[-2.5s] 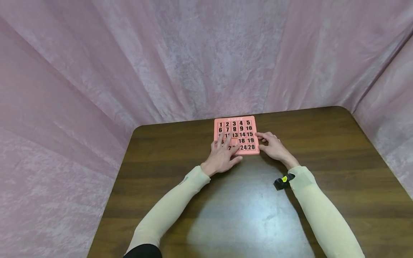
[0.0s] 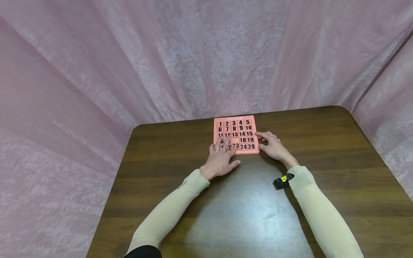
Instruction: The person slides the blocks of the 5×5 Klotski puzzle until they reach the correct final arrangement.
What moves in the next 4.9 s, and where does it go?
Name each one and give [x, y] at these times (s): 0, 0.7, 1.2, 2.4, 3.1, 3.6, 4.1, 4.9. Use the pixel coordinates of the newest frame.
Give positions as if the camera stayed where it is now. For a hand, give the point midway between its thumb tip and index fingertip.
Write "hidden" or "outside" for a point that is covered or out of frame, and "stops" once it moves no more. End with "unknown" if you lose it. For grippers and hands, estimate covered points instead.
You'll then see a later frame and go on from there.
left hand: [236, 153] [236, 147] [228, 149] [235, 150] [229, 147] [228, 146] [228, 151] [232, 144]

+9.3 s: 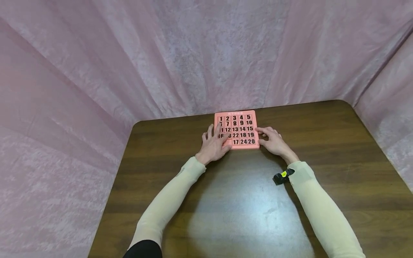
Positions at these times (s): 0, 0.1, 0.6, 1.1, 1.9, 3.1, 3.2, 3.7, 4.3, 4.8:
pink number tile 23: [228, 135] [228, 135] [228, 140] [228, 143] hidden [228, 142] [228, 142] [228, 142] [229, 143] [233, 142]

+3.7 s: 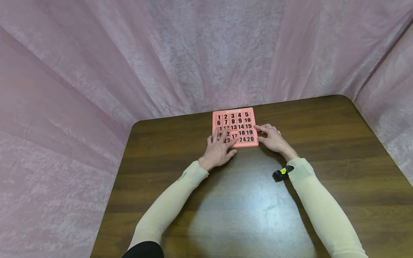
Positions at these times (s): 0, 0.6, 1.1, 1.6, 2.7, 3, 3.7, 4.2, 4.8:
left hand: [235, 143] [228, 145] [232, 146] [230, 138] [234, 139] [235, 138] [229, 137] [243, 135] [240, 136]

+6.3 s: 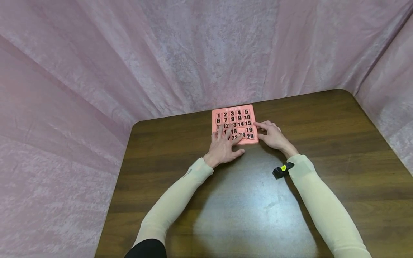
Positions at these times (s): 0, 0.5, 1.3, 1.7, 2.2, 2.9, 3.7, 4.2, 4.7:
left hand: [241, 142] [240, 137] [235, 145] [234, 146] [238, 146] [239, 138] [239, 144] [235, 135] [235, 140]

